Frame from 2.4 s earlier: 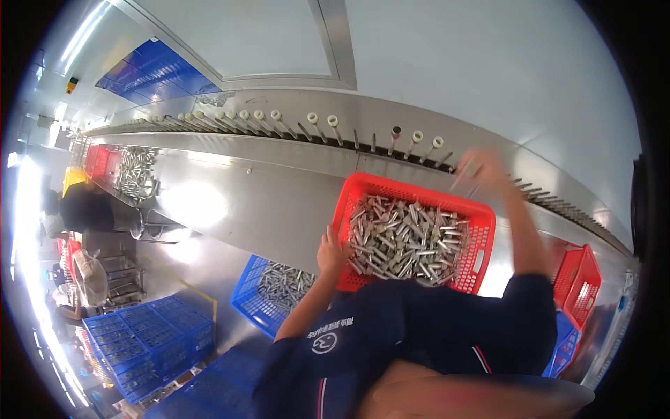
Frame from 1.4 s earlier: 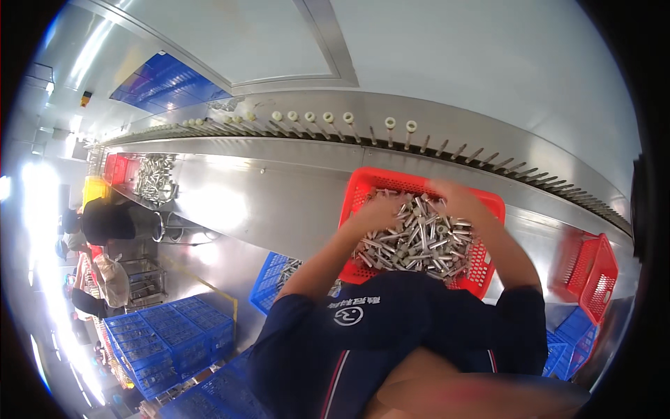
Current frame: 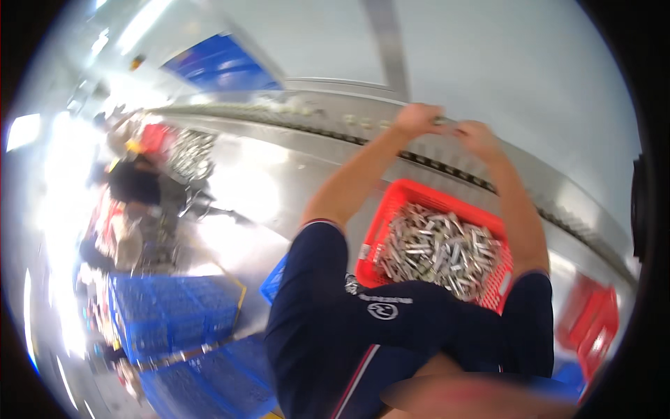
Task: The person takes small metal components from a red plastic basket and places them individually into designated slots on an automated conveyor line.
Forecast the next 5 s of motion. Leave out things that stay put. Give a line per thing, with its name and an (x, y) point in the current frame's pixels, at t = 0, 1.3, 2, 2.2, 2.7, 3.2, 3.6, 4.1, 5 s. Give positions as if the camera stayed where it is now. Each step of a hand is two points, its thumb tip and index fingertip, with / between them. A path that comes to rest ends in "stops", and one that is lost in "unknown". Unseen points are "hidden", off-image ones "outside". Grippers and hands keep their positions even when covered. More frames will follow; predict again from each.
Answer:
bunch of silver tubes with cream caps: hidden hidden (415, 119) (433, 185) hidden hidden hidden hidden hidden
bunch of silver tubes with cream caps: hidden hidden (443, 124) (461, 196) hidden hidden hidden hidden hidden
bunch of silver tubes with cream caps: hidden hidden hidden hidden hidden (398, 131) (422, 159) hidden hidden
bunch of silver tubes with cream caps: hidden hidden hidden hidden (400, 133) (415, 132) (454, 215) hidden hidden
left hand: (449, 138)/(439, 123) (422, 217)/(429, 202) (419, 124)/(411, 115) (428, 201)/(434, 180) (380, 129)/(377, 113) (401, 138)/(398, 123) (425, 173)/(427, 156) (393, 137)/(394, 115) (393, 186)/(398, 170)
right hand: (457, 136)/(459, 133) (453, 213)/(450, 196) (434, 126)/(441, 123) (454, 203)/(451, 185) (410, 144)/(408, 123) (409, 128)/(419, 125) (445, 220)/(451, 212) (420, 145)/(422, 128) (430, 218)/(437, 198)

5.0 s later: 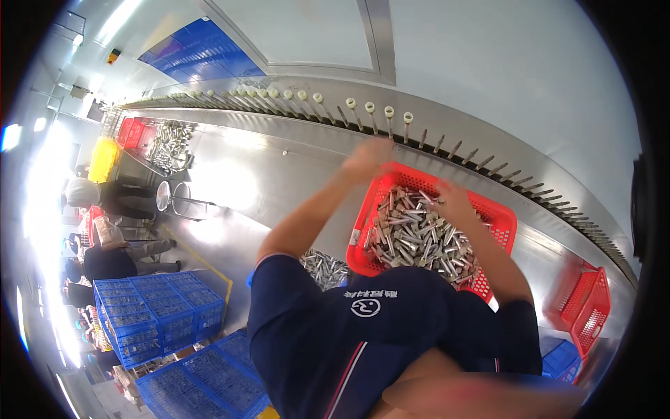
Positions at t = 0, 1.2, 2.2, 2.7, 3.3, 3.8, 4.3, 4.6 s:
bunch of silver tubes with cream caps: hidden hidden (353, 109) (395, 119) hidden hidden hidden hidden
bunch of silver tubes with cream caps: hidden hidden (389, 117) (413, 124) hidden hidden hidden hidden
bunch of silver tubes with cream caps: hidden hidden hidden hidden (396, 122) (436, 128) hidden hidden
left hand: (390, 173)/(394, 155) (376, 115)/(371, 101) (389, 217)/(391, 208) (401, 125)/(400, 113) (397, 212)/(404, 186) (406, 109)/(403, 102) (393, 179)/(402, 156) (395, 125)/(396, 108)
right hand: (430, 205)/(436, 184) (408, 132)/(407, 106) (439, 211)/(428, 197) (411, 125)/(418, 118) (455, 208)/(450, 184) (432, 119)/(434, 109) (452, 194)/(451, 171) (420, 131)/(425, 116)

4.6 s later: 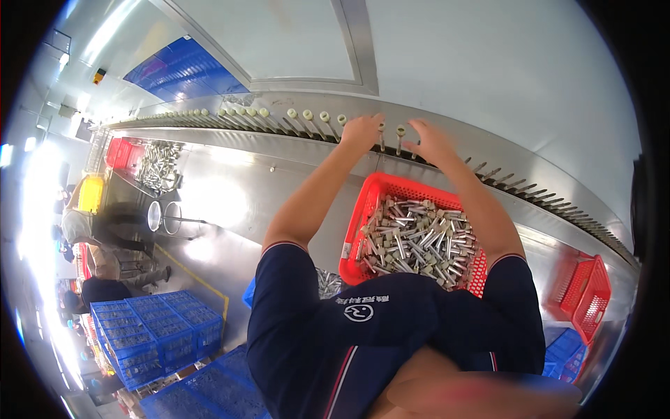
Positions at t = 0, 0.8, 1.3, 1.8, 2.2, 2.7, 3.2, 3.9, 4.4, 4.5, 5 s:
bunch of silver tubes with cream caps: hidden (364, 126) (395, 128) hidden hidden hidden hidden hidden hidden hidden hidden
bunch of silver tubes with cream caps: hidden (392, 133) (437, 113) hidden hidden hidden hidden hidden hidden hidden hidden
bunch of silver tubes with cream caps: hidden hidden hidden (368, 129) (368, 129) (457, 128) hidden hidden hidden hidden hidden
left hand: (382, 135)/(383, 118) (373, 144)/(369, 121) (404, 134)/(395, 123) (401, 225)/(409, 207) (375, 132)/(369, 118) (411, 113)/(401, 107) (389, 199)/(389, 183) (425, 212)/(426, 193) (386, 132)/(382, 120) (389, 132)/(383, 121) (410, 229)/(414, 213)
right hand: (407, 140)/(412, 124) (433, 189)/(432, 169) (429, 117)/(435, 113) (439, 251)/(437, 234) (401, 143)/(406, 121) (446, 136)/(450, 135) (435, 202)/(438, 170) (449, 188)/(449, 177) (400, 137)/(404, 120) (398, 134)/(403, 123) (435, 223)/(434, 203)

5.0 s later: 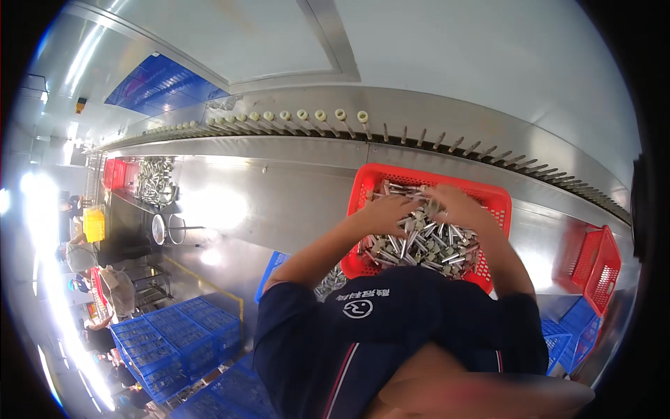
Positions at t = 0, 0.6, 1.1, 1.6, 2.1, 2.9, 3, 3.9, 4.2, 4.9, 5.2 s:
bunch of silver tubes with cream caps: (332, 119) (362, 117) hidden hidden hidden hidden hidden hidden hidden hidden hidden
bunch of silver tubes with cream caps: (363, 120) (386, 119) hidden hidden hidden hidden hidden hidden hidden hidden hidden
bunch of silver tubes with cream caps: hidden hidden (318, 117) (366, 124) hidden hidden hidden hidden hidden hidden hidden
bunch of silver tubes with cream caps: hidden hidden (359, 120) (384, 123) hidden hidden hidden hidden hidden hidden hidden
bunch of silver tubes with cream caps: hidden hidden hidden hidden hidden (379, 141) (403, 193) hidden hidden hidden hidden
bunch of silver tubes with cream caps: hidden hidden hidden hidden hidden (436, 134) (432, 188) hidden hidden hidden hidden
left hand: (408, 223)/(411, 205) (365, 117)/(354, 108) (383, 225)/(387, 202) (372, 121)/(364, 113) (388, 213)/(391, 204) (387, 143)/(388, 135) (398, 193)/(407, 176) (380, 140)/(362, 132) (392, 233)/(395, 214) (371, 111)/(364, 98) (392, 205)/(400, 189)
right hand: (434, 214)/(431, 192) (381, 126)/(386, 114) (426, 202)/(424, 184) (380, 124)/(387, 114) (435, 212)/(432, 201) (426, 141)/(430, 133) (434, 193)/(431, 178) (442, 130)/(448, 131) (442, 216)/(438, 202) (395, 106)/(398, 104) (439, 231)/(432, 211)

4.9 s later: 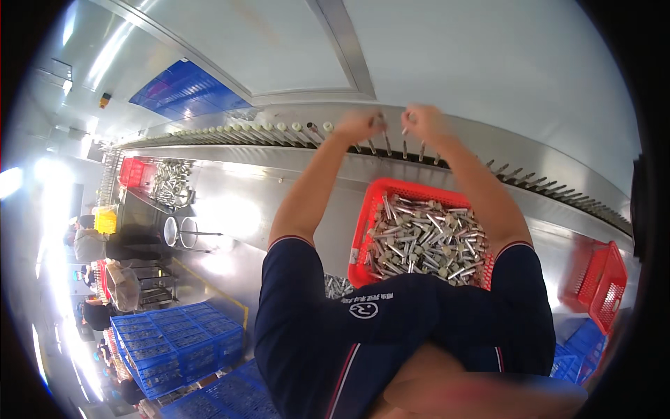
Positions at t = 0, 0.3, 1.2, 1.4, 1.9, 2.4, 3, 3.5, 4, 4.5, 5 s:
bunch of silver tubes with cream caps: hidden hidden (393, 172) (393, 221) hidden hidden hidden hidden hidden hidden hidden
bunch of silver tubes with cream caps: hidden hidden (419, 121) (417, 211) hidden hidden hidden hidden hidden hidden hidden
bunch of silver tubes with cream caps: hidden hidden hidden (362, 132) (385, 134) hidden hidden hidden hidden hidden hidden
bunch of silver tubes with cream caps: hidden hidden hidden hidden hidden hidden hidden hidden hidden (387, 133) (427, 135)
left hand: (386, 126)/(380, 114) (402, 217)/(410, 202) (399, 181)/(396, 169) (389, 235)/(395, 223) (376, 135)/(372, 126) (390, 238)/(402, 216) (377, 139)/(375, 125) (395, 198)/(404, 173) (380, 121)/(378, 117) (374, 153)/(374, 129) (395, 184)/(398, 172)
right hand: (408, 121)/(412, 120) (447, 245)/(441, 225) (408, 126)/(417, 127) (413, 216)/(415, 207) (381, 136)/(385, 124) (419, 215)/(419, 186) (388, 128)/(396, 125) (433, 209)/(435, 183) (399, 120)/(410, 113) (406, 162)/(403, 137) (421, 124)/(431, 129)

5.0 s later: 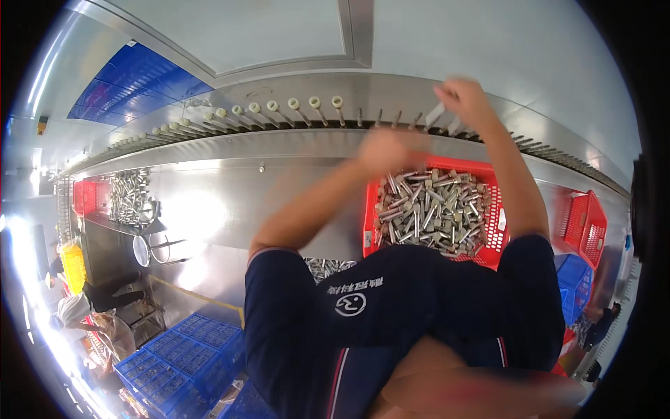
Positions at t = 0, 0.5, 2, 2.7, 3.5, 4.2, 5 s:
left hand: (418, 165)/(417, 151) (338, 111)/(331, 96) (405, 185)/(409, 163) (367, 104)/(356, 104) (372, 119)/(365, 102) (442, 193)/(444, 176) (420, 143)/(409, 124)
right hand: (437, 102)/(445, 106) (359, 119)/(357, 95) (448, 206)/(447, 177) (391, 81)/(394, 88) (414, 127)/(415, 110) (463, 183)/(459, 173) (444, 133)/(454, 123)

